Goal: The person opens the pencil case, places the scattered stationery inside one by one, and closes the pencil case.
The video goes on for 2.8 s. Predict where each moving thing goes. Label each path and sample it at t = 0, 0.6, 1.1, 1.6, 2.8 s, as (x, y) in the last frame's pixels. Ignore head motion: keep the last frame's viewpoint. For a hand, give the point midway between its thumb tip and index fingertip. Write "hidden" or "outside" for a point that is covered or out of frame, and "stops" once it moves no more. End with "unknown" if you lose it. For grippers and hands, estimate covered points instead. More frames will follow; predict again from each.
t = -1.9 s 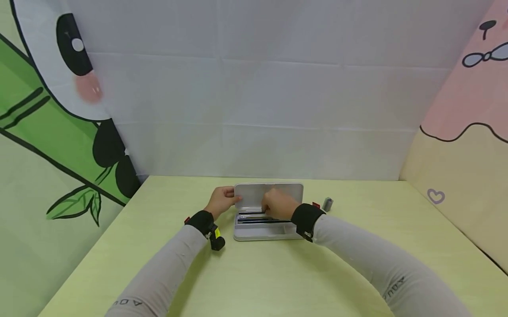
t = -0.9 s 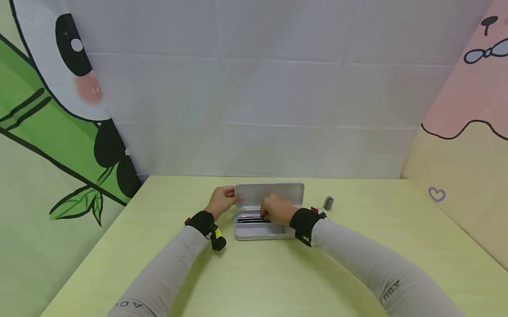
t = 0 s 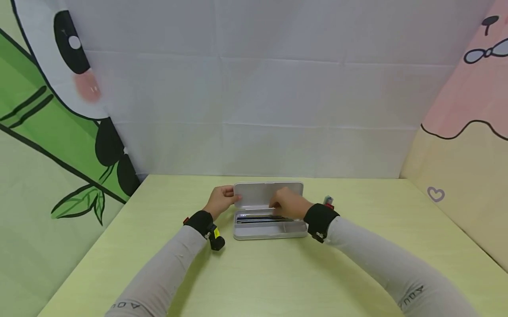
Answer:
small purple eraser: (329, 201) (329, 201) (329, 201) (328, 200) (309, 198)
right hand: (264, 210) (307, 194) (324, 192) (322, 198) (305, 197)

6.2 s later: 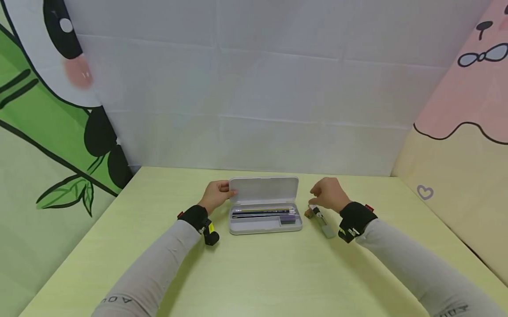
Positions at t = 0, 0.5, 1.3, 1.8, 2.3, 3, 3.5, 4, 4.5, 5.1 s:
green panda-print lead refill case: (322, 222) (322, 221) (316, 205) (305, 201) (282, 199) (258, 216) (254, 222) (255, 223) (256, 225) (261, 224)
right hand: (302, 199) (311, 216) (305, 205) (292, 200) (275, 202) (249, 217) (249, 224) (248, 223) (249, 224) (266, 215)

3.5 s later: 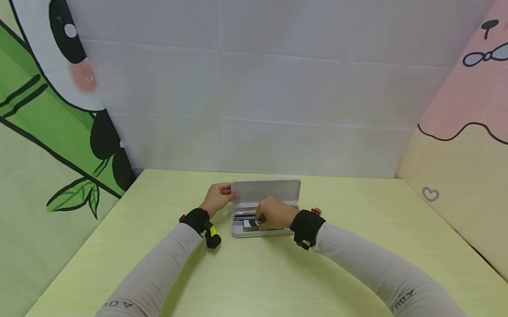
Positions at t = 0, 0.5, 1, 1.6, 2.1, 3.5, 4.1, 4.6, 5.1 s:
small orange eraser: (317, 211) (317, 211) (317, 211) (317, 211) (317, 211) (315, 216) (313, 210) (303, 209) (291, 217)
right hand: (252, 226) (251, 225) (252, 225) (269, 216) (291, 202) (305, 216) (303, 211) (295, 211) (284, 218)

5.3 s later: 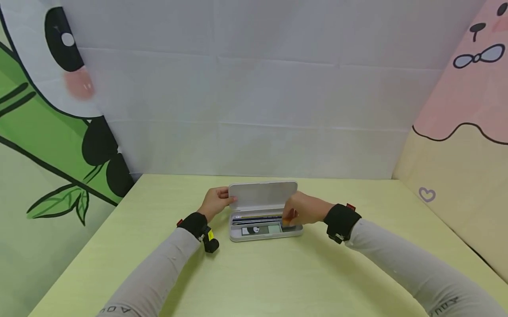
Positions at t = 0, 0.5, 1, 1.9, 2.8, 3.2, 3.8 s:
white hinged pencil case: (264, 212) (264, 212) (265, 212) (265, 212) (266, 214) (266, 222) (267, 224)
left hand: (229, 194) (229, 194) (230, 194) (230, 194) (228, 182) (236, 198) (242, 220)
right hand: (280, 225) (280, 227) (280, 230) (287, 182) (286, 184) (282, 201) (277, 224)

